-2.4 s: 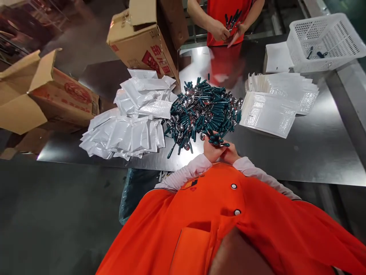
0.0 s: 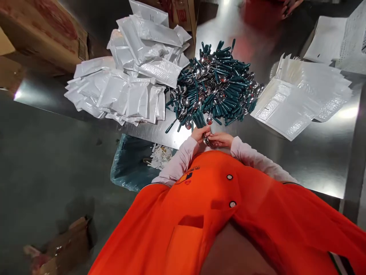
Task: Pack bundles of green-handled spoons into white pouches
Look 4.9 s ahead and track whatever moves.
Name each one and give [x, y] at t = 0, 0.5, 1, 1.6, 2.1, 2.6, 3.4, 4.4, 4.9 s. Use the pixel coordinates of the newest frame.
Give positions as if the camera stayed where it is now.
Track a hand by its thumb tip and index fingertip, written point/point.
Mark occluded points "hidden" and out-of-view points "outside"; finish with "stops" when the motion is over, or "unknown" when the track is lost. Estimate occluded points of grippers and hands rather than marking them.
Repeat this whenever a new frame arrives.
bundle of green-handled spoons: [202, 130] [191, 131] [212, 131] [214, 134] [215, 131] [220, 138] [213, 136] [202, 121] hidden
green-handled spoon: hidden [220, 120] [223, 129] [226, 127] hidden hidden hidden hidden hidden
white pouch: [284, 111] [284, 111] [284, 111] [284, 111] [284, 111] [284, 113] [247, 134] [232, 139] [213, 148]
left hand: [212, 124]/[206, 127] [201, 126]/[195, 130] [223, 129]/[221, 129] [221, 125]/[217, 132] [224, 136]/[222, 136] [221, 145]/[220, 137] [219, 141]/[215, 134] [215, 126]/[214, 121] [208, 125]/[213, 118]
right hand: [204, 137]/[210, 140] [226, 120]/[227, 118] [230, 123]/[225, 120] [232, 118]/[229, 114] [241, 109]/[241, 105] [258, 124]/[263, 119] [223, 134]/[222, 133] [213, 132]/[213, 126] [204, 147]/[200, 135]

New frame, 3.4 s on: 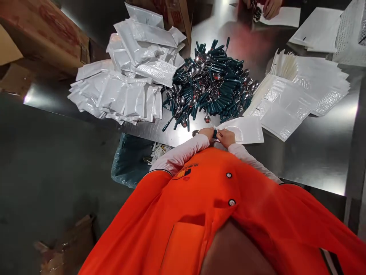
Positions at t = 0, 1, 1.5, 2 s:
bundle of green-handled spoons: [208, 134] [195, 118] hidden hidden
white pouch: [241, 131] [223, 134] [200, 143] [198, 142]
left hand: [214, 139]/[211, 131] [208, 123]/[207, 118] [198, 121]/[203, 114] [193, 129]/[190, 125]
right hand: [218, 132]/[217, 131] [206, 129]/[207, 123] [195, 142]/[191, 131] [202, 130]/[205, 133]

